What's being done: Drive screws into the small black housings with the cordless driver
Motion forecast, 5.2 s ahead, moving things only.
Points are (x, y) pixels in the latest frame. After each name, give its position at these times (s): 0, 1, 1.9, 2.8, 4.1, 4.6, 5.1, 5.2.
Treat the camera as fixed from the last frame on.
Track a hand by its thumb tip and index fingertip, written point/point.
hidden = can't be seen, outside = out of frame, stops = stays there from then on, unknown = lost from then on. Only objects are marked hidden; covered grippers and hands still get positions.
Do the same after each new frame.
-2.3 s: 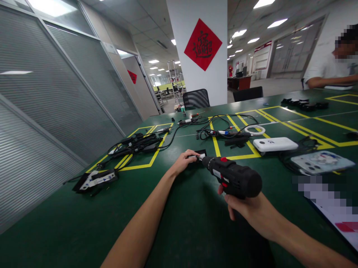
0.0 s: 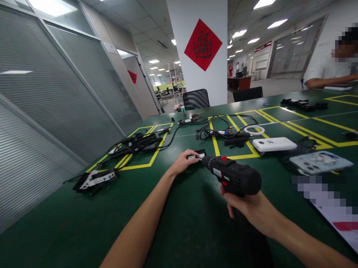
right hand: (225, 194)/(223, 194) (226, 195)/(222, 193) (225, 194)/(224, 196) (225, 193)/(223, 195) (230, 200)/(225, 194) stops

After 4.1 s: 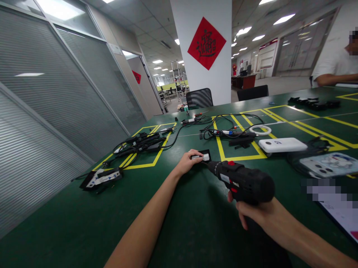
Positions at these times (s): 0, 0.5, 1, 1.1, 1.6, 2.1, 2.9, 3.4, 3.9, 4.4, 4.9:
right hand: (237, 204)/(231, 197) (236, 203)/(232, 198) (235, 205)/(230, 200) (235, 205)/(231, 200) (231, 203)/(227, 198) (231, 206)/(230, 206) (234, 205)/(229, 202) (234, 205)/(232, 205) (234, 203)/(232, 203) stops

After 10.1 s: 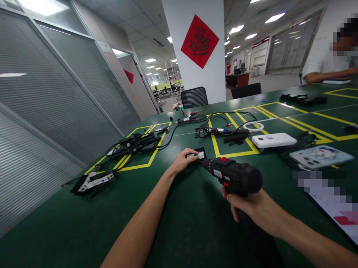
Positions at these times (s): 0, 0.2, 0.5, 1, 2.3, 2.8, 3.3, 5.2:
black and red cordless driver: (237, 179) (237, 179) (237, 180) (238, 180) (223, 216) (232, 225) stops
small black housing: (196, 155) (197, 155) (197, 154) (197, 154) (195, 156) (198, 160) (196, 157) (102, 227)
white plastic insert: (196, 156) (196, 156) (197, 155) (196, 155) (196, 157) (196, 157) (196, 157) (208, 148)
left hand: (197, 157)/(199, 154) (197, 157)/(199, 154) (197, 157)/(199, 154) (198, 157)/(199, 154) (199, 161)/(198, 152) (216, 164)/(221, 152) (194, 161)/(197, 154) (104, 224)/(99, 206)
right hand: (226, 195)/(225, 198) (226, 196)/(226, 199) (226, 196)/(226, 199) (226, 195)/(225, 198) (216, 234)/(219, 183) (207, 140)/(201, 147) (207, 150)/(208, 145) (211, 152)/(212, 147)

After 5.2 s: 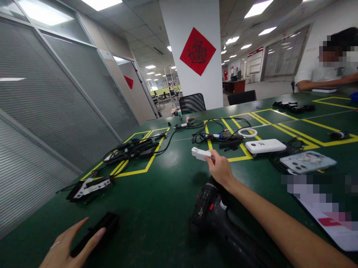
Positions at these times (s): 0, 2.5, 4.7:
small black housing: (97, 233) (111, 231) (111, 231)
white plastic insert: (202, 154) (106, 224) (106, 224)
left hand: (100, 230)/(96, 213) (171, 194)/(164, 171) unknown
right hand: (206, 158)/(207, 153) (193, 170)/(191, 154) (185, 183)/(184, 162)

